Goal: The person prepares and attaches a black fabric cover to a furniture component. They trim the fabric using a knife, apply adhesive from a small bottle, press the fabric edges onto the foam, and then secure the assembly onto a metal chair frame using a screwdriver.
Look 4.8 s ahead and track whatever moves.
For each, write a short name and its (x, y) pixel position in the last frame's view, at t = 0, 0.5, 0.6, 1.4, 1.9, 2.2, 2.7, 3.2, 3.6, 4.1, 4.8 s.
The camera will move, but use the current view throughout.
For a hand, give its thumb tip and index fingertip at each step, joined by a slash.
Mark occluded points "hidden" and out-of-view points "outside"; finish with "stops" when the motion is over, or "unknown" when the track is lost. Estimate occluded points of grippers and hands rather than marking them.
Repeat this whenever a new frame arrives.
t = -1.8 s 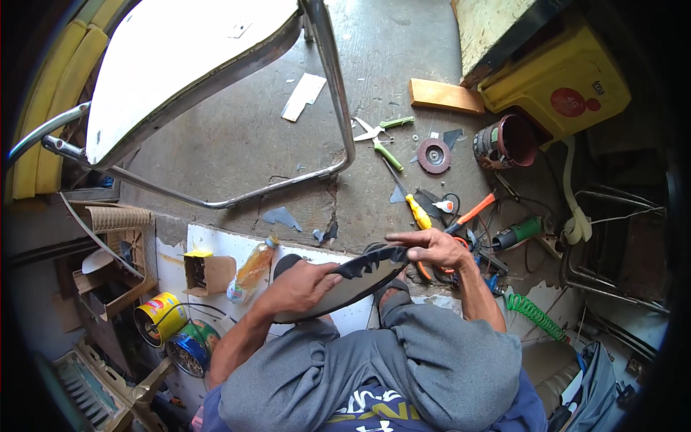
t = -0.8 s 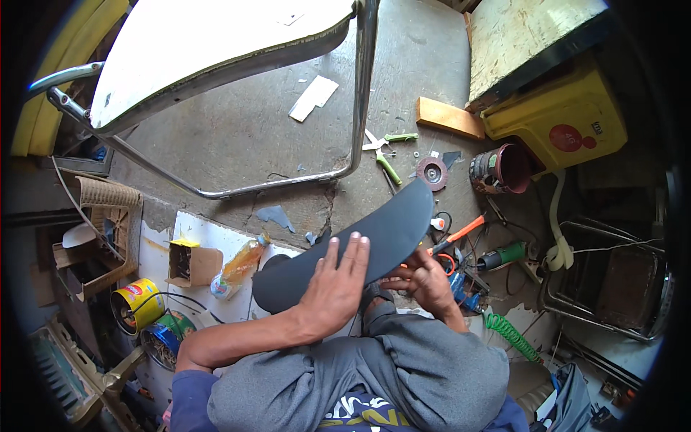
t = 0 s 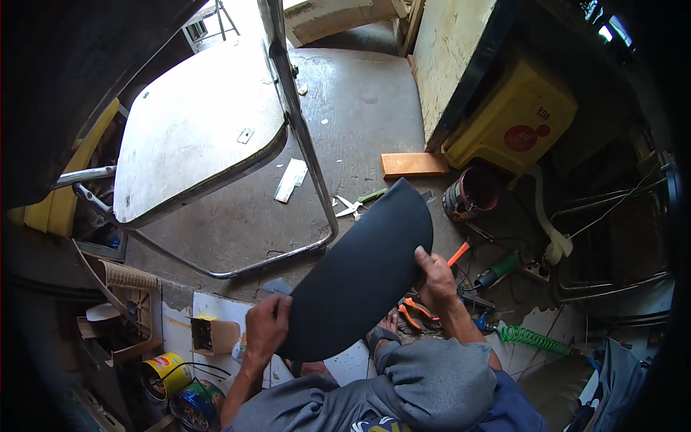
black fabric-covered backrest pad: (356, 272) (335, 301) (332, 301) (329, 299) (327, 299) (326, 302) (325, 302) (299, 303) (293, 301) (289, 294) (312, 291)
left hand: (291, 299)/(285, 307) (315, 237)/(332, 236) (311, 241)/(327, 242) (298, 227)/(310, 237) (290, 222)/(309, 225) (287, 234)/(302, 229) (296, 251)/(308, 243) (263, 275)/(262, 261) (254, 273)/(255, 260) (259, 292)/(263, 279) (319, 345)/(323, 342)
right hand: (418, 250)/(403, 249) (382, 265)/(366, 256) (376, 265)/(361, 258) (369, 239)/(353, 242) (358, 243)/(356, 261) (351, 251)/(342, 251) (351, 252)/(342, 246) (341, 293)/(325, 297) (332, 295)/(317, 301) (337, 283)/(337, 286) (362, 257)/(378, 258)

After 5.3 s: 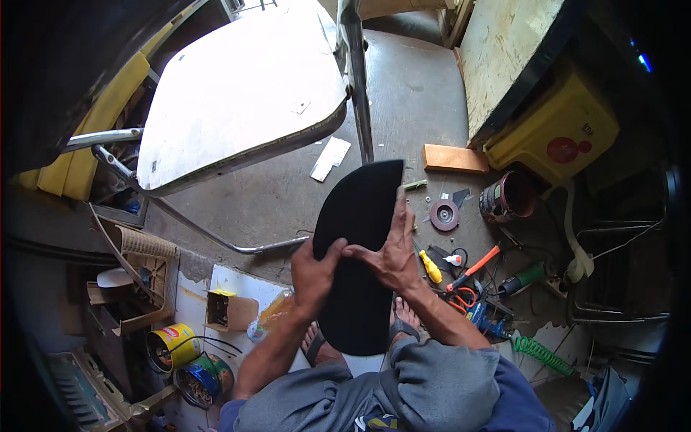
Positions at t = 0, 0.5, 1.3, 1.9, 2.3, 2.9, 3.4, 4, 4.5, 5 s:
black fabric-covered backrest pad: (356, 259) (356, 280) (326, 293) (567, 59) hidden hidden hidden hidden hidden hidden
left hand: (342, 240)/(337, 234) (345, 244)/(306, 217) (300, 270)/(258, 247) (77, 348)/(61, 296) unknown
right hand: (355, 238)/(417, 184) (370, 229)/(372, 228) (349, 268)/(330, 251) unknown

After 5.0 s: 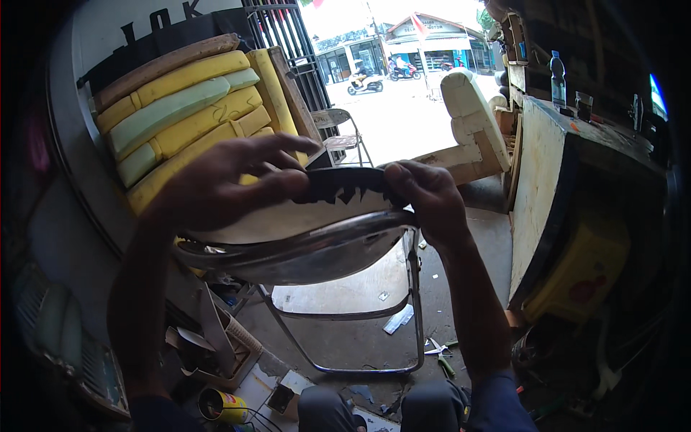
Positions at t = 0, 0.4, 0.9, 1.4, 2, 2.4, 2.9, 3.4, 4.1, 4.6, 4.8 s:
black fabric-covered backrest pad: (297, 207) (312, 220) (293, 234) (290, 231) (259, 237) (265, 255) (307, 245) (327, 227) (376, 199) stops
left hand: (299, 183)/(309, 149) (326, 209)/(341, 196) (332, 236)/(351, 218) (341, 228)/(360, 223) (338, 235)/(358, 220) (345, 256)/(361, 249) (321, 245)/(359, 233) (310, 226)/(342, 227) (315, 269)/(339, 216) (315, 267)/(336, 222) (317, 268)/(336, 225)
right hand: (389, 168)/(374, 176) (411, 244)/(423, 230) (379, 260)/(393, 249) (397, 260)/(411, 256) (407, 269)/(425, 267) (390, 281)/(417, 271) (377, 273)/(392, 249) (363, 260)/(380, 244) (368, 269)/(380, 254) (363, 253)/(374, 236) (362, 253)/(373, 234)

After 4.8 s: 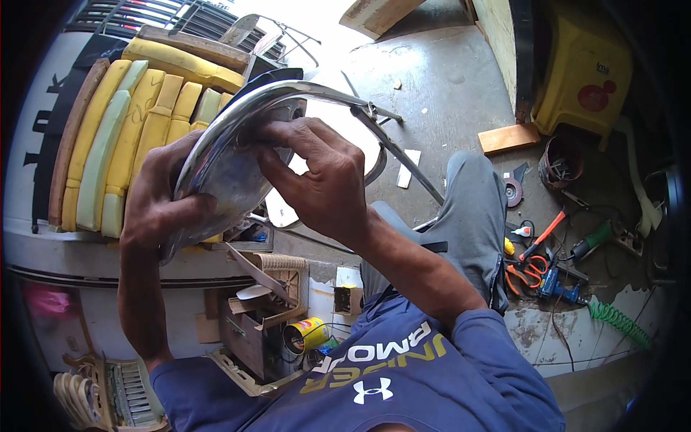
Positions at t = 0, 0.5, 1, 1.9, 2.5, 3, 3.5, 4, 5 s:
black fabric-covered backrest pad: (238, 95) (232, 102) (251, 86) (228, 115) (226, 120) (220, 127) (217, 130) (222, 133) (222, 148)
yellow-handled screwdriver: (507, 244) (507, 244) (507, 244) (507, 244) (498, 241) (480, 195) (387, 218) (390, 215) (391, 205)
left hand: (206, 214)/(231, 145) (204, 214)/(230, 149) (193, 215)/(204, 136) (205, 214)/(235, 147) (216, 218)/(240, 139) (217, 217)/(244, 145) (220, 210)/(246, 143) (218, 213)/(245, 144) (221, 209)/(251, 139)
right hand: (263, 156)/(257, 132) (259, 150)/(251, 132) (260, 169)/(263, 148) (374, 132)/(365, 142) (500, 244)/(505, 240) (479, 234)/(493, 203) (400, 259)/(393, 231) (412, 253)/(387, 236) (391, 243)/(397, 207)

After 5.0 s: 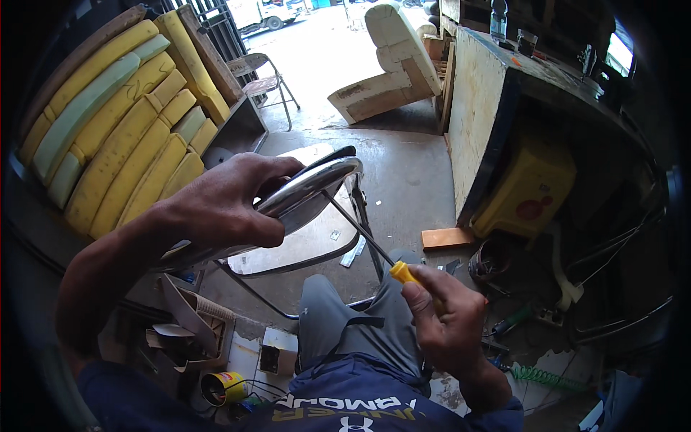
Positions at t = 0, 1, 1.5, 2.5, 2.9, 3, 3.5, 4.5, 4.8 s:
left hand: (280, 236)/(301, 185) (277, 245)/(302, 186) (277, 239)/(308, 186) (270, 240)/(304, 193) (275, 245)/(298, 205) (275, 247)/(296, 210) (272, 248)/(297, 204) (282, 171)/(297, 176) (276, 172)/(291, 173)
right hand: (403, 294)/(412, 270) (409, 290)/(420, 266) (410, 290)/(419, 260) (417, 285)/(416, 259) (408, 298)/(408, 267) (417, 286)/(408, 261) (419, 279)/(407, 261) (402, 289)/(397, 272) (399, 297)/(411, 261)

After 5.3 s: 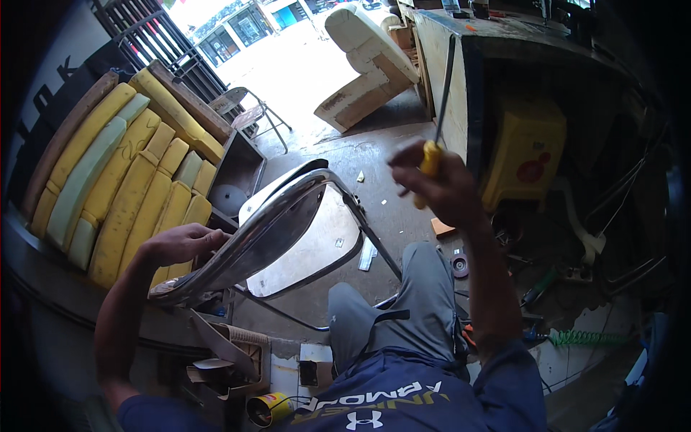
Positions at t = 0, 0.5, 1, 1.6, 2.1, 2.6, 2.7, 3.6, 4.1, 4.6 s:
black fabric-covered backrest pad: (248, 216) (247, 220) (236, 228) (234, 203) (237, 205) (245, 204) (246, 207) (265, 198) stops
yellow-handled screwdriver: (433, 149) (328, 143) (350, 152) (343, 124) (337, 127) (336, 132) (337, 135) (363, 172) (311, 222) (297, 232)
left hand: (227, 235)/(238, 243) (218, 266)/(220, 264) (205, 265)/(207, 266) (242, 162)/(243, 163) (260, 175)/(260, 164) (258, 176)/(265, 167) (261, 182)/(266, 173) (286, 236)/(284, 197) (275, 232)/(280, 193) (279, 233)/(287, 186)
right hand: (389, 178)/(385, 170) (300, 153)/(313, 170) (323, 154)/(323, 173) (316, 121)/(313, 140) (309, 127)/(302, 143) (309, 137)/(308, 155) (310, 140)/(307, 156) (334, 170)/(338, 154) (296, 221)/(304, 199) (294, 226)/(305, 199)

